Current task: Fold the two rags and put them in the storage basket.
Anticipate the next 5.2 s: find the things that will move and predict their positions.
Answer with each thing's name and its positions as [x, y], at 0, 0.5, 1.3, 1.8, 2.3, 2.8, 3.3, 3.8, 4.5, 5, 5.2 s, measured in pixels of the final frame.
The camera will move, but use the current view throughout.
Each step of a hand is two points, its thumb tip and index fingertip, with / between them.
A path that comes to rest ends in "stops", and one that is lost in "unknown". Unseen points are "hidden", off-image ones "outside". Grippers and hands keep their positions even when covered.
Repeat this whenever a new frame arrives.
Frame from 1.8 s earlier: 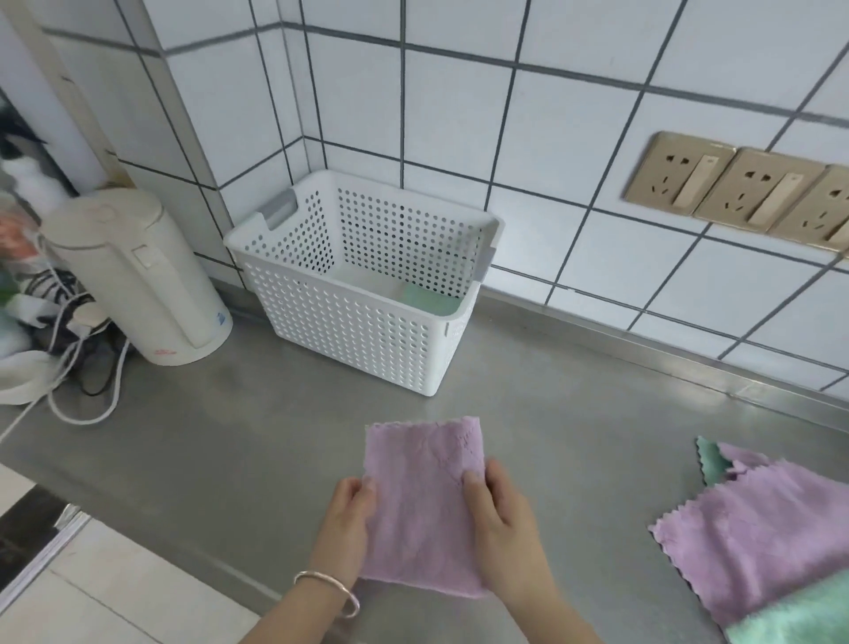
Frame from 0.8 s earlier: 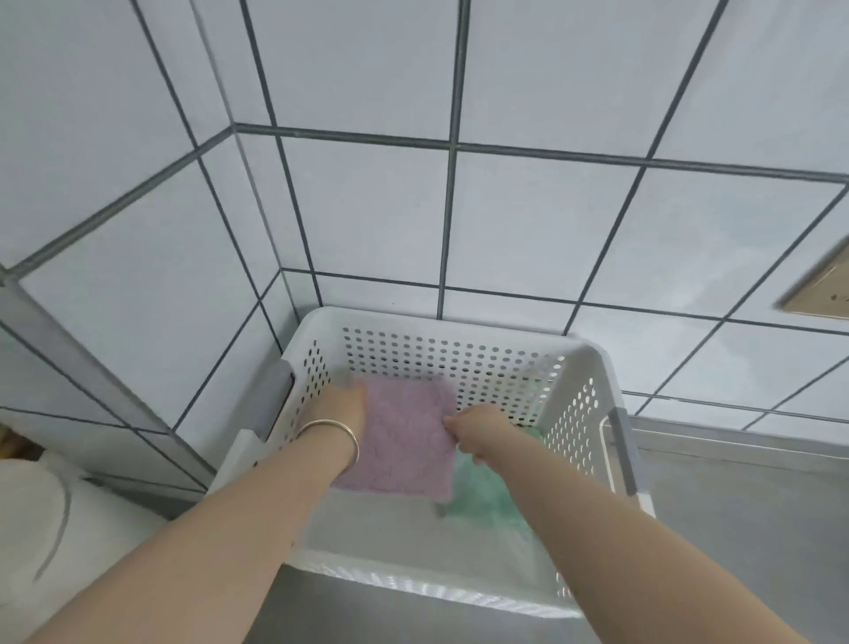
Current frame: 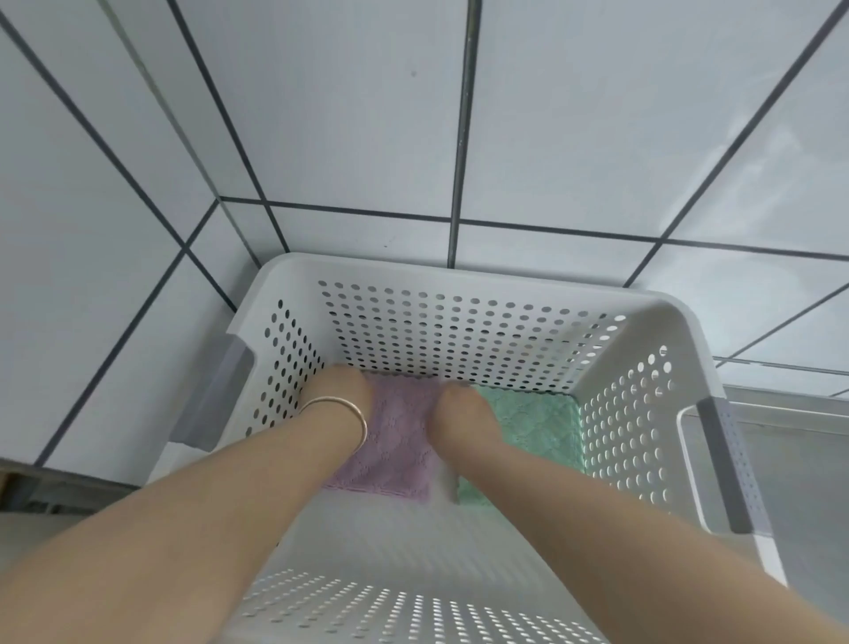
left hand: [344, 379]/[338, 379] [355, 440]/[354, 387] outside outside outside outside outside outside outside [609, 603]/[599, 612] outside
right hand: [446, 415]/[440, 409] [411, 470]/[403, 396] outside outside outside outside unknown

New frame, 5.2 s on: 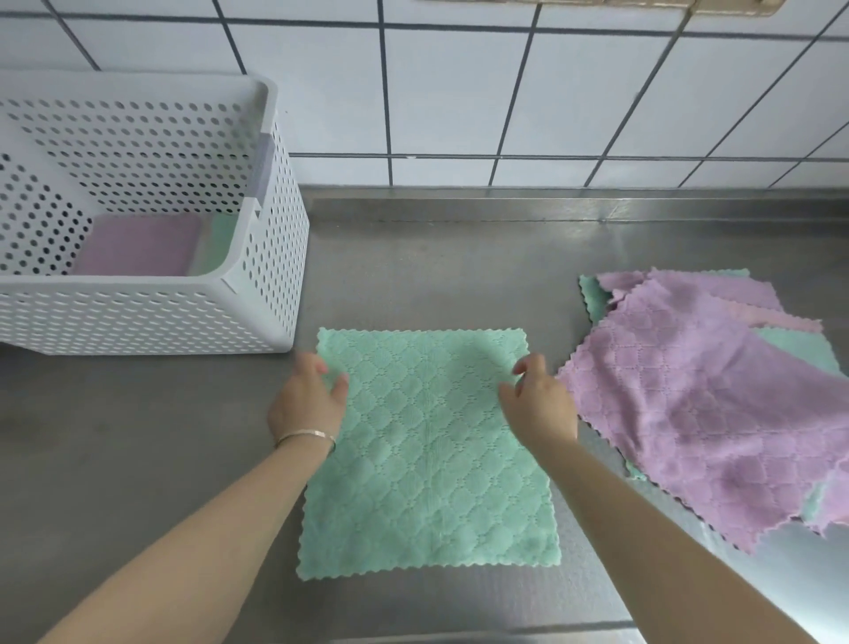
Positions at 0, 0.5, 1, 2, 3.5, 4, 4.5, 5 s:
green and pink rag: [427, 449] [427, 449] [425, 437] [428, 443] [418, 440] [370, 467] [366, 447] [355, 447]
left hand: [339, 372]/[321, 373] [416, 573]/[398, 496] [343, 521]/[370, 497] [319, 403]/[323, 402] [473, 465]/[475, 412] [438, 390]/[424, 399] [324, 413]/[326, 413] [310, 414]/[308, 401]
right hand: [510, 380]/[517, 370] [469, 570]/[453, 541] [537, 484]/[523, 481] [520, 387]/[524, 400] [530, 455]/[529, 450] [441, 481]/[430, 464] [416, 520]/[403, 411] [410, 492]/[389, 433]

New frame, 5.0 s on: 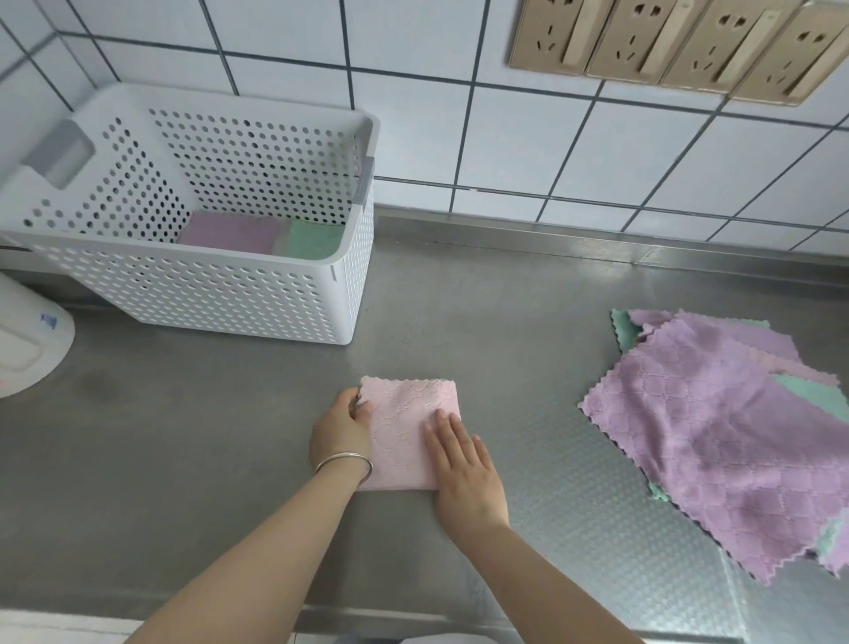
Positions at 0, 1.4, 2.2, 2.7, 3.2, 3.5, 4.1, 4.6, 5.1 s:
green and pink rag: [405, 433] [416, 444] [159, 242] [205, 180] [223, 243] [223, 234] stops
left hand: [361, 401]/[360, 391] [365, 445]/[368, 455] [78, 201]/[140, 217] [180, 160]/[170, 171] [183, 228]/[181, 233] [192, 212]/[209, 194] [218, 221]/[229, 210] [473, 278]/[483, 277] [557, 473]/[587, 456]
right hand: [447, 482]/[432, 427] [458, 444]/[453, 448] [265, 219]/[252, 221] [254, 183]/[249, 178] [261, 245]/[269, 242] [243, 224]/[253, 209] [222, 215]/[231, 212] [458, 304]/[463, 283] [680, 538]/[687, 517]

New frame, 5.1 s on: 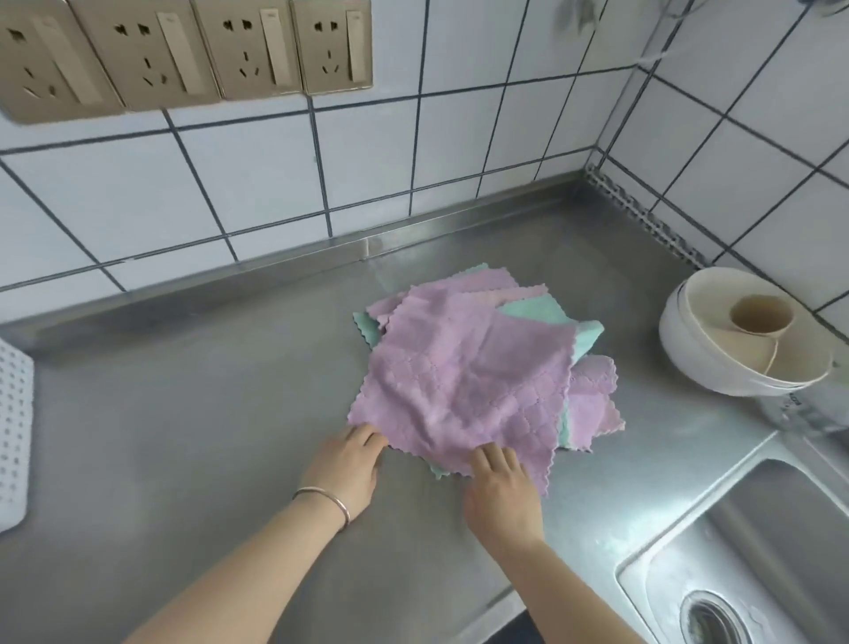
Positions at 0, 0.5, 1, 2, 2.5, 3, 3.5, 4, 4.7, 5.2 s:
purple and grey rag: [467, 382] [477, 369] [387, 328] [226, 546] [256, 543] [264, 534] [248, 532] [248, 532] [247, 572] [253, 559]
left hand: [352, 511]/[371, 477] [365, 424]/[374, 429] [208, 306]/[212, 310] outside [91, 512]/[97, 529] [115, 474]/[118, 484] [131, 492]/[116, 483] outside/[237, 626] outside [106, 577]/[127, 565]
right hand: [471, 503]/[467, 481] [510, 448]/[502, 459] [482, 246]/[482, 246] [370, 570]/[351, 602] [349, 424]/[350, 422] [346, 412]/[344, 422] [335, 434]/[335, 423] outside/[288, 632] [384, 551]/[396, 568] [339, 468]/[351, 476]

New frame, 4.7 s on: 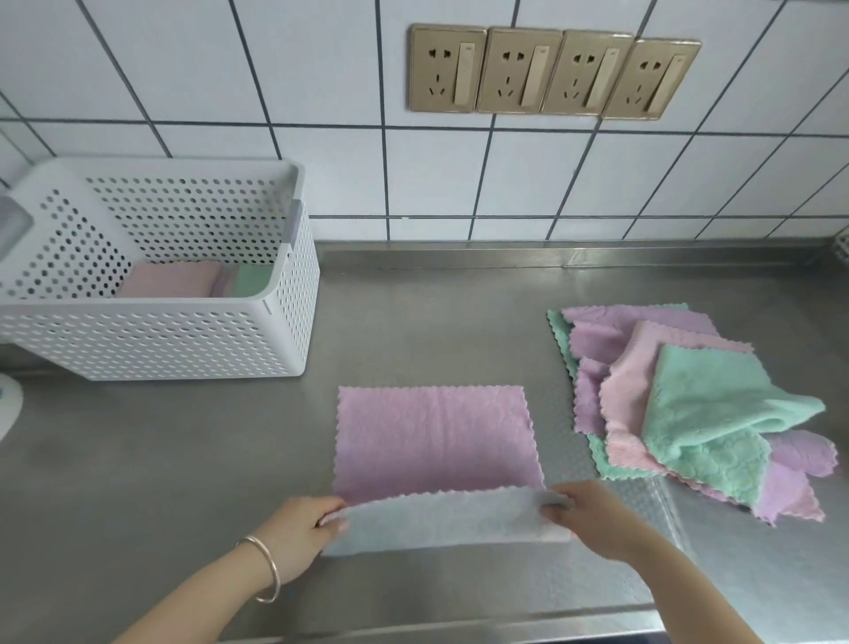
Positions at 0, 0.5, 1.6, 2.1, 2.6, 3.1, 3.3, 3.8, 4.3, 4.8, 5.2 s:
purple and grey rag: [440, 471] [437, 467] [437, 456] [427, 456] [393, 451] [381, 454] [373, 456] [380, 458] [380, 458] [380, 458] [389, 456]
left hand: [344, 518]/[340, 537] [350, 429]/[356, 429] [382, 437]/[361, 416] [471, 494]/[469, 435] [479, 401]/[463, 399] [355, 418]/[361, 426] [346, 423]/[339, 411] [353, 435]/[327, 408] [384, 467]/[373, 422] [284, 450]/[295, 442] [350, 455]/[338, 463]
right hand: [546, 511]/[562, 526] [520, 428]/[525, 440] [523, 426]/[545, 437] [512, 478]/[531, 479] [465, 462]/[466, 455] [414, 527]/[409, 428] [412, 529]/[402, 426] [404, 494]/[401, 444] [396, 459]/[404, 420] [438, 446]/[442, 419] [424, 454]/[433, 468]

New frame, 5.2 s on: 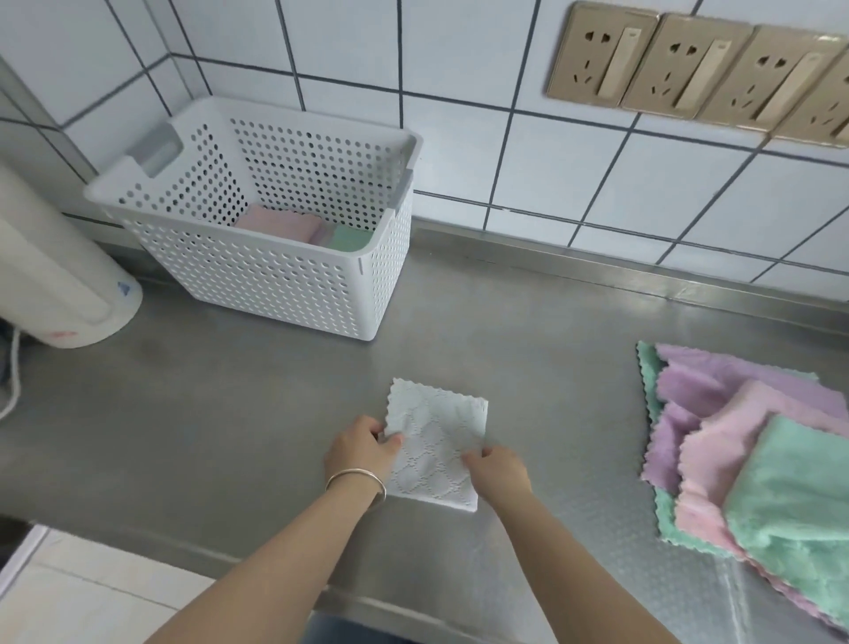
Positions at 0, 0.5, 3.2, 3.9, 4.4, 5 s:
purple and grey rag: [435, 444] [313, 216] hidden hidden hidden hidden
green and pink rag: [793, 505] [793, 505] [793, 505] [837, 501] outside [566, 274]
left hand: [397, 431]/[385, 435] [239, 200]/[243, 202] [548, 344]/[571, 340] [807, 576]/[811, 542] [796, 412]/[802, 396] [467, 173]/[474, 162]
right hand: [469, 452]/[477, 469] [376, 232]/[385, 234] [578, 311]/[569, 319] [843, 597]/[834, 590] outside [838, 219]/[818, 238]

